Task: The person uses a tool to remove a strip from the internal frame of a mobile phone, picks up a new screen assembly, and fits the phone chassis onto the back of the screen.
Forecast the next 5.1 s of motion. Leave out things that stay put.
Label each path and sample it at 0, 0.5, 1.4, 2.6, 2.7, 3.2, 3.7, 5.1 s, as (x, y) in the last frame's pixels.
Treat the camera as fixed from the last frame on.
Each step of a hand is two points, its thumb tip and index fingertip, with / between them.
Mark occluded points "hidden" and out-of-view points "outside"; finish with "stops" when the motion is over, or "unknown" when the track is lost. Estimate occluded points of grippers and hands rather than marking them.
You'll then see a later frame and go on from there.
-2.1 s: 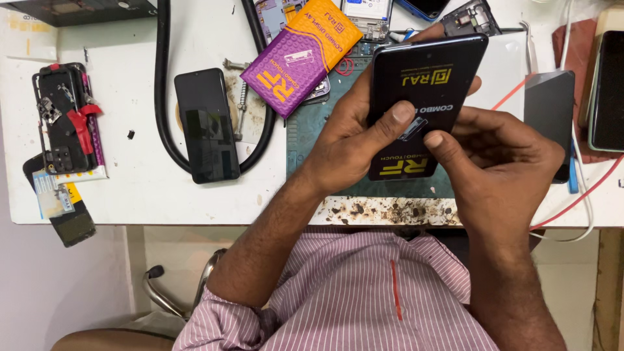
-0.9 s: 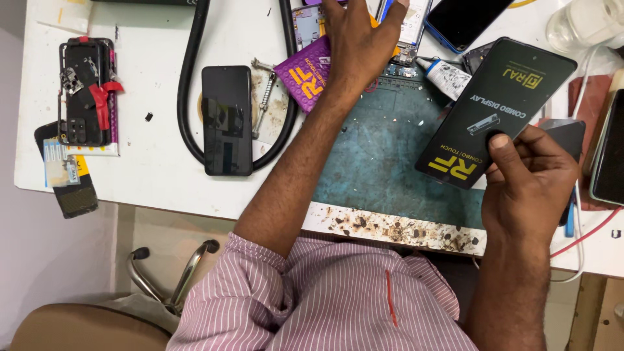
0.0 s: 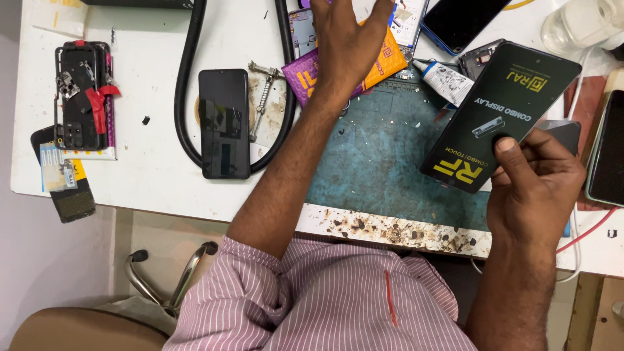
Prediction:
phone with new RF-labelled screen: (499, 115) (453, 133) (442, 150) (456, 164) (454, 172) (441, 183) (437, 175) (407, 133)
left hand: outside (438, 119)/(430, 74) (443, 126)/(444, 87) (424, 165)/(458, 62) (416, 173)/(465, 67) (407, 130)/(439, 83) (420, 201)/(459, 113) (408, 142)/(411, 81)
right hand: (500, 141)/(505, 128) (462, 155)/(468, 137) (454, 183)/(472, 160) (480, 179)/(468, 163) (480, 182)/(463, 169) (467, 187)/(450, 176) (470, 176)/(457, 161) (446, 200)/(447, 188)

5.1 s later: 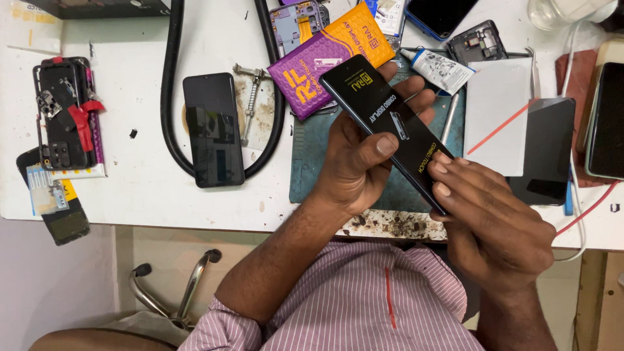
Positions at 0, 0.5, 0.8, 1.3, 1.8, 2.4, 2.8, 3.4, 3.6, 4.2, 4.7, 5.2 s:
phone with new RF-labelled screen: (392, 130) (370, 133) (368, 132) (381, 130) (389, 131) (411, 158) (415, 184) (417, 182) (423, 178) (413, 134) (434, 158) (439, 168)
left hand: (394, 140)/(392, 74) (361, 151)/(364, 67) (369, 165)/(361, 74) (380, 143)/(372, 66) (393, 146)/(389, 73) (387, 184)/(393, 61) (383, 213)/(414, 105) (404, 215)/(425, 116) (413, 214)/(429, 119) (409, 170)/(376, 71) (385, 140)/(381, 107) (385, 155)/(385, 123)
right hand: (438, 195)/(438, 185) (436, 219)/(492, 141) (432, 217)/(484, 153) (427, 212)/(458, 172) (441, 200)/(436, 180) (413, 235)/(420, 160) (401, 234)/(414, 163) (408, 231)/(418, 169) (414, 233)/(471, 152) (449, 170)/(426, 151) (476, 186)/(492, 170) (486, 190)/(499, 176)

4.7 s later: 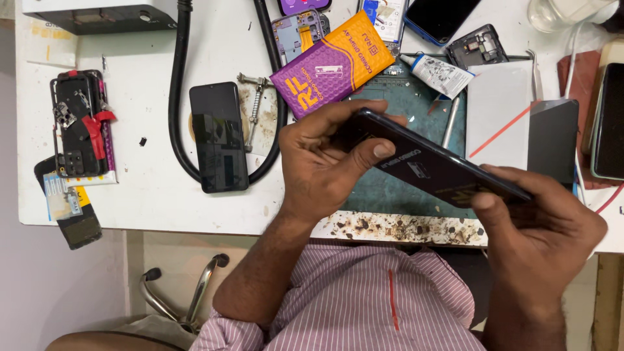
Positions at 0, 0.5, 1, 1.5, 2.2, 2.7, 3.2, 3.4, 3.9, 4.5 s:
phone with new RF-labelled screen: (434, 163) (438, 173) (444, 172) (434, 162) (405, 140) (408, 140) (418, 164) (428, 159) (437, 154) (426, 165)
left hand: (384, 145)/(380, 113) (384, 160)/(383, 128) (390, 162)/(388, 126) (392, 141)/(368, 101) (353, 110)/(336, 72) (357, 110)/(342, 75) (408, 141)/(393, 93) (410, 149)/(395, 92) (387, 134)/(388, 116) (404, 142)/(397, 118)
right hand: (477, 190)/(493, 174) (486, 193)/(499, 180) (489, 196)/(502, 183) (494, 187)/(529, 180) (442, 215)/(502, 141) (451, 227)/(508, 139) (457, 180)/(471, 152) (473, 175)/(477, 151) (478, 175)/(482, 154) (466, 186)/(480, 167)

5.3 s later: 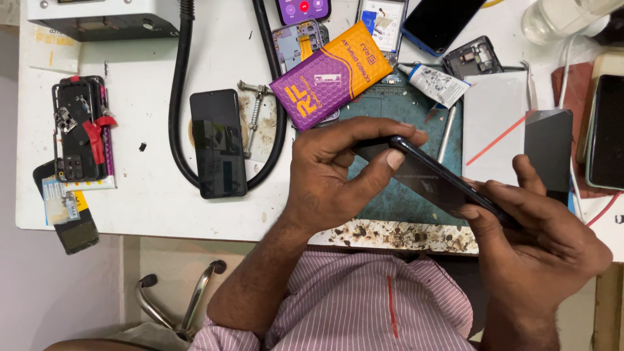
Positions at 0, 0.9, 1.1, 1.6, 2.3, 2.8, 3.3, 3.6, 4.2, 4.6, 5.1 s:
phone with new RF-labelled screen: (434, 182) (443, 186) (440, 178) (448, 151) (433, 152) (423, 166) (404, 161) (404, 161) (410, 162) (406, 156) (407, 165)
left hand: (394, 158)/(403, 135) (402, 166)/(407, 145) (404, 165)/(410, 115) (430, 161)/(421, 163) (419, 148)/(419, 141) (400, 177)/(444, 110) (400, 169)/(414, 106) (394, 171)/(410, 105) (407, 172)/(404, 108) (407, 168)/(399, 109) (397, 162)/(403, 112)
right hand: (472, 196)/(493, 190) (480, 201)/(500, 200) (489, 202)/(512, 187) (486, 179)/(496, 155) (472, 184)/(476, 148) (463, 185)/(457, 159) (413, 275)/(435, 201) (411, 261)/(434, 200) (437, 220)/(455, 195) (454, 202)/(452, 192) (443, 222)/(468, 209)

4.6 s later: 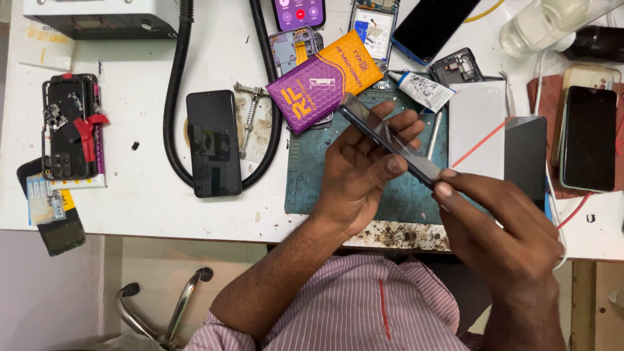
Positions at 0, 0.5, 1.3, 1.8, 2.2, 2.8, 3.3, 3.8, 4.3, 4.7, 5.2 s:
phone with new RF-labelled screen: (398, 151) (398, 160) (399, 161) (403, 164) (409, 170) (407, 169) (394, 159) (414, 176) (416, 183) (411, 183) (409, 190)
left hand: (399, 163)/(390, 109) (389, 156)/(394, 112) (385, 152)/(399, 118) (370, 138)/(418, 134) (369, 135)/(431, 143) (362, 137)/(438, 155) (374, 144)/(412, 122) (415, 209)/(413, 114) (418, 232)/(419, 134) (403, 240)/(413, 143) (406, 251)/(416, 162)
right hand: (442, 195)/(441, 184) (433, 213)/(455, 200) (441, 208)/(460, 203) (431, 212)/(454, 199) (414, 211)/(443, 192) (420, 219)/(447, 201) (411, 233)/(429, 199) (420, 278)/(426, 169) (405, 286)/(422, 177) (386, 297)/(405, 191) (388, 303)/(406, 203)

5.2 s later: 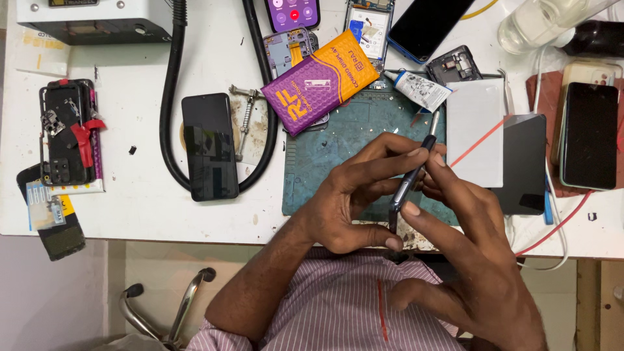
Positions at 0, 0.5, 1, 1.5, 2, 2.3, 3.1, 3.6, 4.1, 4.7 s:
phone with new RF-labelled screen: (408, 193) (385, 151) (398, 126) (388, 117) (384, 112) (392, 112) (407, 118) (405, 125) (389, 116) (400, 122)
left hand: (405, 255)/(414, 164) (375, 166)/(340, 83) (381, 138)/(334, 77) (398, 136)/(396, 128) (395, 140)/(389, 129) (404, 145)/(397, 131) (410, 157)/(398, 147) (408, 156)/(397, 145) (398, 139)/(396, 127) (407, 143)/(396, 139)
right hand: (386, 307)/(403, 207) (396, 248)/(415, 185) (430, 173)/(444, 146) (426, 179)/(423, 153) (450, 181)/(441, 160) (434, 179)/(436, 163) (431, 178)/(435, 160) (428, 177)/(426, 164) (434, 175)/(433, 153) (434, 166)/(430, 152)

